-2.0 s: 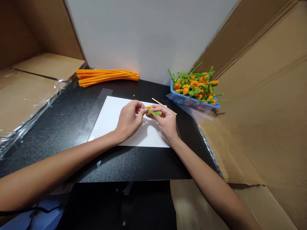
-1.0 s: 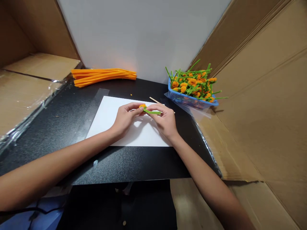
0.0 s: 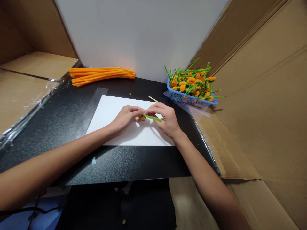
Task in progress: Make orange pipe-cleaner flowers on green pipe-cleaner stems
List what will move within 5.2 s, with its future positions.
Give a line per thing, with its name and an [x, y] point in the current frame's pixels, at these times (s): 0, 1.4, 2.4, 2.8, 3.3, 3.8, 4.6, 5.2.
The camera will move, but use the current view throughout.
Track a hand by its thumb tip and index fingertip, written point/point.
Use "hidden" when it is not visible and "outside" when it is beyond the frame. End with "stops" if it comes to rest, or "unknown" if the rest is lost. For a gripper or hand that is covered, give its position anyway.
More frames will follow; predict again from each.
orange pipe-cleaner flower with green stem: [148, 117] [152, 110] [149, 116] [147, 112] [143, 113] [142, 113] [149, 114] [140, 116]
left hand: [146, 112]/[148, 116] [148, 112]/[150, 112] [145, 114]/[149, 106] [146, 114]/[147, 109] [147, 112]/[145, 111] [145, 113]/[142, 109] [144, 115]/[148, 110] [144, 116]/[145, 121]
right hand: [147, 114]/[143, 116] [148, 112]/[147, 114] [146, 115]/[146, 111] [145, 114]/[147, 115] [147, 115]/[145, 115] [145, 117]/[141, 118] [146, 114]/[147, 115] [142, 119]/[141, 123]

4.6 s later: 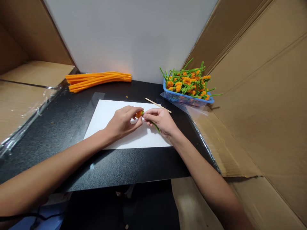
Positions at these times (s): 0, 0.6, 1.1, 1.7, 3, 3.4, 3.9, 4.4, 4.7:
orange pipe-cleaner flower with green stem: [145, 116] [137, 118] [146, 118] [146, 123] [146, 119] [147, 119] [147, 118] [148, 119] [145, 114]
left hand: [140, 117]/[144, 112] [141, 119]/[142, 123] [142, 113]/[143, 110] [143, 114]/[143, 113] [144, 114]/[142, 111] [144, 113]/[141, 111] [143, 112]/[141, 110] [145, 114]/[141, 110] [142, 111]/[140, 108]
right hand: [142, 116]/[143, 117] [139, 122]/[138, 125] [143, 113]/[142, 117] [141, 114]/[143, 115] [143, 113]/[145, 114] [143, 113]/[145, 115] [144, 112]/[146, 114] [145, 113]/[146, 115] [140, 115]/[143, 113]

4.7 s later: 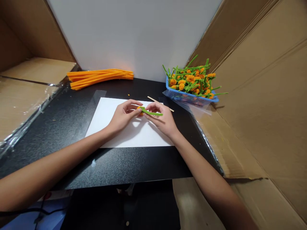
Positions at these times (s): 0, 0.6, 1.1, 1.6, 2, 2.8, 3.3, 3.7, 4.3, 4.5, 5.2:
orange pipe-cleaner flower with green stem: [147, 112] [147, 108] [146, 106] [147, 105] [149, 107] [152, 109] [151, 114] [152, 118] [153, 119] [153, 118] [149, 120]
left hand: [144, 109]/[142, 106] [144, 110]/[143, 108] [143, 111]/[142, 109] [143, 112]/[143, 109] [146, 114]/[144, 111] [143, 110]/[146, 107] [143, 108]/[142, 105] [146, 111]/[144, 110] [145, 113]/[144, 112] [146, 114]/[145, 112] [144, 115]/[145, 109]

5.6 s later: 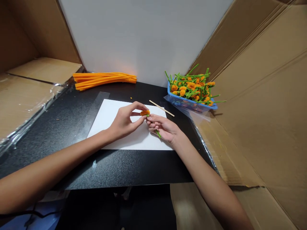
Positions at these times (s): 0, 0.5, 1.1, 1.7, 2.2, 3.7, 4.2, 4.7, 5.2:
orange pipe-cleaner flower with green stem: [150, 120] [151, 118] [144, 115] [149, 127] [150, 126] [154, 122] [150, 119] stops
left hand: [146, 117]/[147, 111] [145, 117]/[149, 110] [146, 117]/[144, 117] [150, 120]/[149, 118] [147, 118]/[148, 116] [148, 122]/[147, 112] [148, 118]/[145, 112] [147, 116]/[144, 113] [148, 116]/[143, 113]
right hand: [146, 120]/[148, 118] [148, 117]/[149, 118] [147, 118]/[143, 124] [146, 115]/[147, 118] [147, 114]/[149, 118] [147, 115]/[151, 113] [147, 114]/[149, 115] stops

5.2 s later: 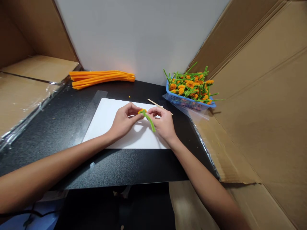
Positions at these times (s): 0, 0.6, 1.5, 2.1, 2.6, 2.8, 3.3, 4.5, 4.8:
orange pipe-cleaner flower with green stem: [148, 117] [148, 113] [149, 118] [151, 112] [150, 112] [153, 109] [171, 98] hidden hidden
left hand: [146, 115]/[141, 112] [144, 114]/[140, 112] [147, 115]/[141, 112] [146, 115]/[140, 112] [146, 113]/[142, 112] [140, 105]/[142, 106] [139, 104]/[144, 110] [141, 86]/[147, 82] [129, 86]/[157, 99]
right hand: [144, 114]/[147, 115] [145, 115]/[145, 117] [144, 114]/[145, 118] [146, 111]/[145, 114] [145, 111]/[145, 114] [148, 109]/[148, 111] [168, 95]/[165, 95] [197, 72]/[153, 61] [141, 105]/[134, 91]

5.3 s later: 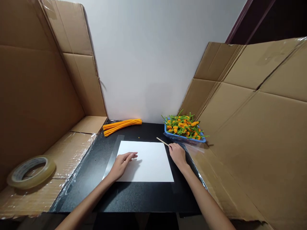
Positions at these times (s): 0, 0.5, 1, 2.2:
thin wooden stick: [166, 144] [182, 150] [181, 152] [177, 149]
left hand: [133, 155]/[137, 152] [109, 158]/[110, 148] [106, 156]/[106, 149] [143, 177]/[152, 156]
right hand: [170, 147]/[168, 148] [187, 155]/[185, 154] [185, 156]/[183, 154] [157, 158]/[143, 151]

